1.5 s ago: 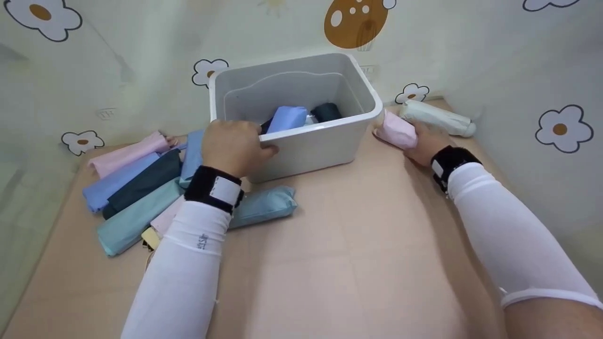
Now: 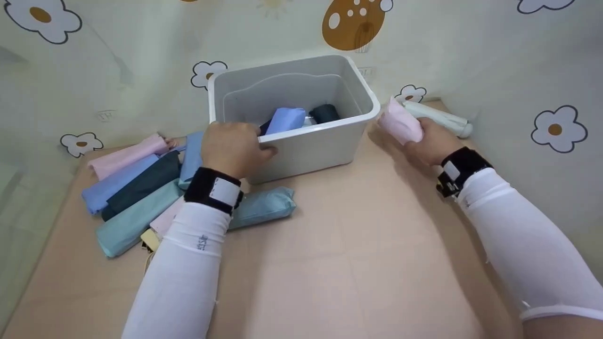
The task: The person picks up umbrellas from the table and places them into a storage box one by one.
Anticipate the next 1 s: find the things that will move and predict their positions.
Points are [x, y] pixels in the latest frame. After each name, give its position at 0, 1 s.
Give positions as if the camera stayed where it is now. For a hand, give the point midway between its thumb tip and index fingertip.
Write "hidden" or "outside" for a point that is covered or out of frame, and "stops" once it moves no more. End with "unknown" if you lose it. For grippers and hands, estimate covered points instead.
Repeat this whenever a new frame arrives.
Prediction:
pale pink folded umbrella: [407, 128] [376, 74]
right hand: [406, 137] [379, 91]

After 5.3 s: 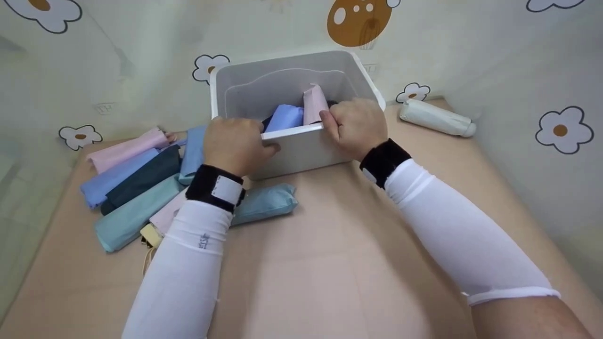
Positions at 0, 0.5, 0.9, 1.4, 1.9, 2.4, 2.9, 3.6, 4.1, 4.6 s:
teal folded umbrella with black strap: [256, 204] [256, 204] [256, 204] [256, 204] [257, 201] [257, 209] [259, 209] [269, 174] [275, 144] [270, 129]
left hand: [263, 148] [263, 148] [264, 145] [256, 189] [268, 204] [267, 210] [264, 211] [274, 174] [279, 151] [270, 139]
right hand: [329, 124] [334, 123] [342, 122] stops

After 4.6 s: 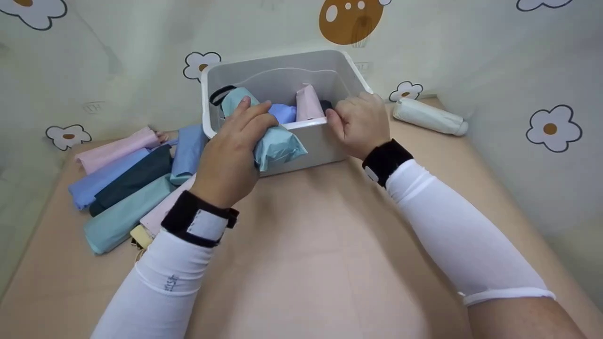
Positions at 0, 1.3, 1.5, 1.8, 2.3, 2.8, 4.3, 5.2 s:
teal folded umbrella with black strap: [261, 128] [257, 119] [259, 120] [259, 119] [256, 113] [252, 110] [291, 120] [291, 120]
left hand: [261, 139] [252, 126] [257, 127] [260, 126] [256, 116] [253, 114] [263, 131] [277, 160]

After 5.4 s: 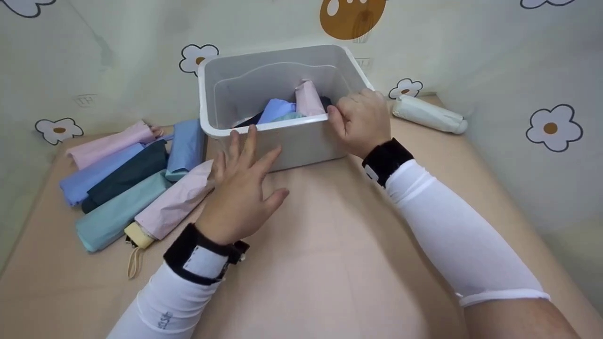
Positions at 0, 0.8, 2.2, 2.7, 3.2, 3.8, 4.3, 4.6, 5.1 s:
pale pink umbrella with yellow handle: [173, 203] [173, 203] [173, 203] [174, 202] [177, 203] [211, 126] [253, 102] [260, 104] [261, 110]
left hand: [281, 173] [288, 228] [282, 234] [203, 191] [188, 195] [223, 129] [258, 105] [256, 105] [254, 99]

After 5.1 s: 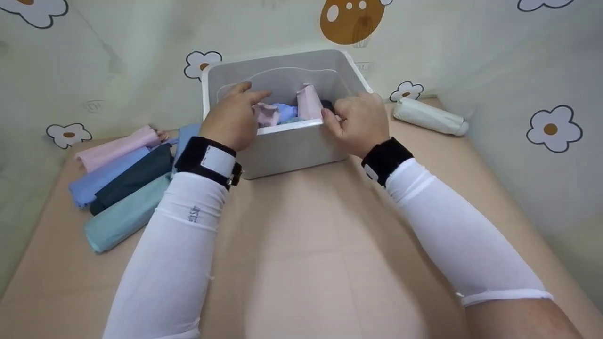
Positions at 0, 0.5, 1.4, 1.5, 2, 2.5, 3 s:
off-white folded umbrella: [431, 117] [431, 117] [427, 116] [426, 116] [424, 119] [420, 84] [347, 48]
left hand: [256, 103] [276, 133] [272, 139] stops
right hand: [332, 121] [334, 120] [436, 113] [434, 116] [432, 130] [418, 98] [355, 61]

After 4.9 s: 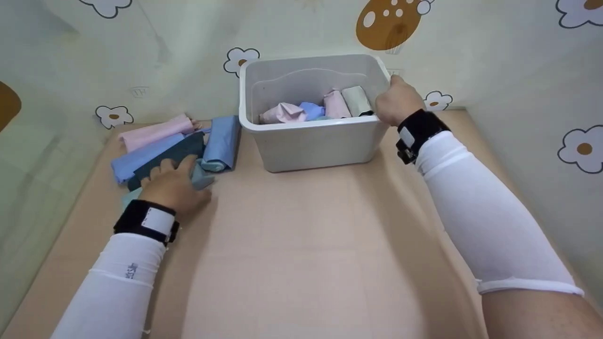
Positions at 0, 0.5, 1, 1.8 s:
mint teal folded umbrella: [167, 190] [169, 192] [170, 198] [185, 183]
left hand: [200, 174] [197, 182] stops

